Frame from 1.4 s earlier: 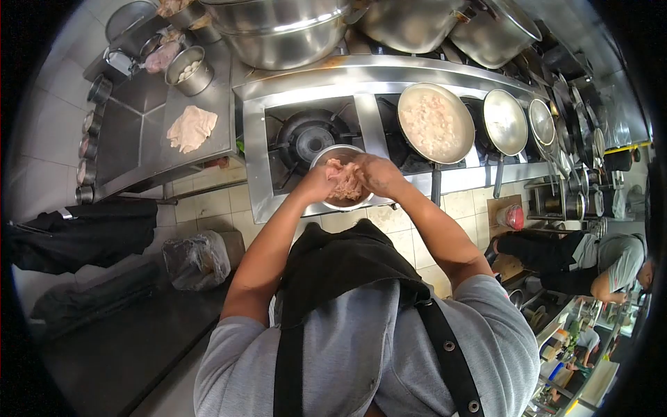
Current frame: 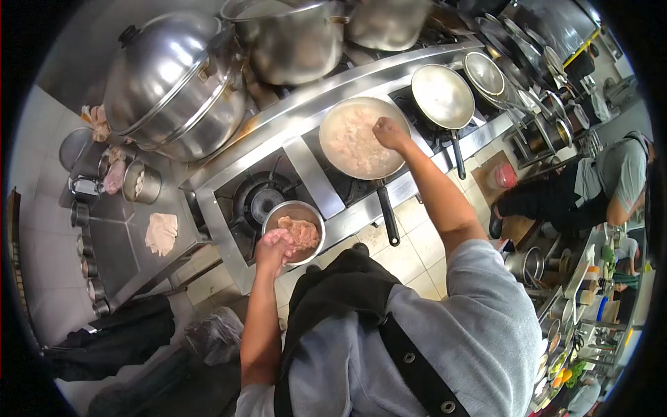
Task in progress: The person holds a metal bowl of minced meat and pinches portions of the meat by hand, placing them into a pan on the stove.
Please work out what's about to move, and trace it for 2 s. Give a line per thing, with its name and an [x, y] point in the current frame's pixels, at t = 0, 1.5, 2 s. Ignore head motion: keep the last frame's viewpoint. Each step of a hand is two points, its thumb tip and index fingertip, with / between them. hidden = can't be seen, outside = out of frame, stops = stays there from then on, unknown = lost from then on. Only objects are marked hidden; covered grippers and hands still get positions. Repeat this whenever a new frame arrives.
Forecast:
small portion of minced meat: hidden [320, 162] [330, 128]
left hand: [287, 233]/[286, 230] [271, 230]/[274, 223] [270, 239]/[272, 234]
right hand: [374, 126]/[377, 126] [319, 159]/[316, 162] [324, 127]/[328, 128]

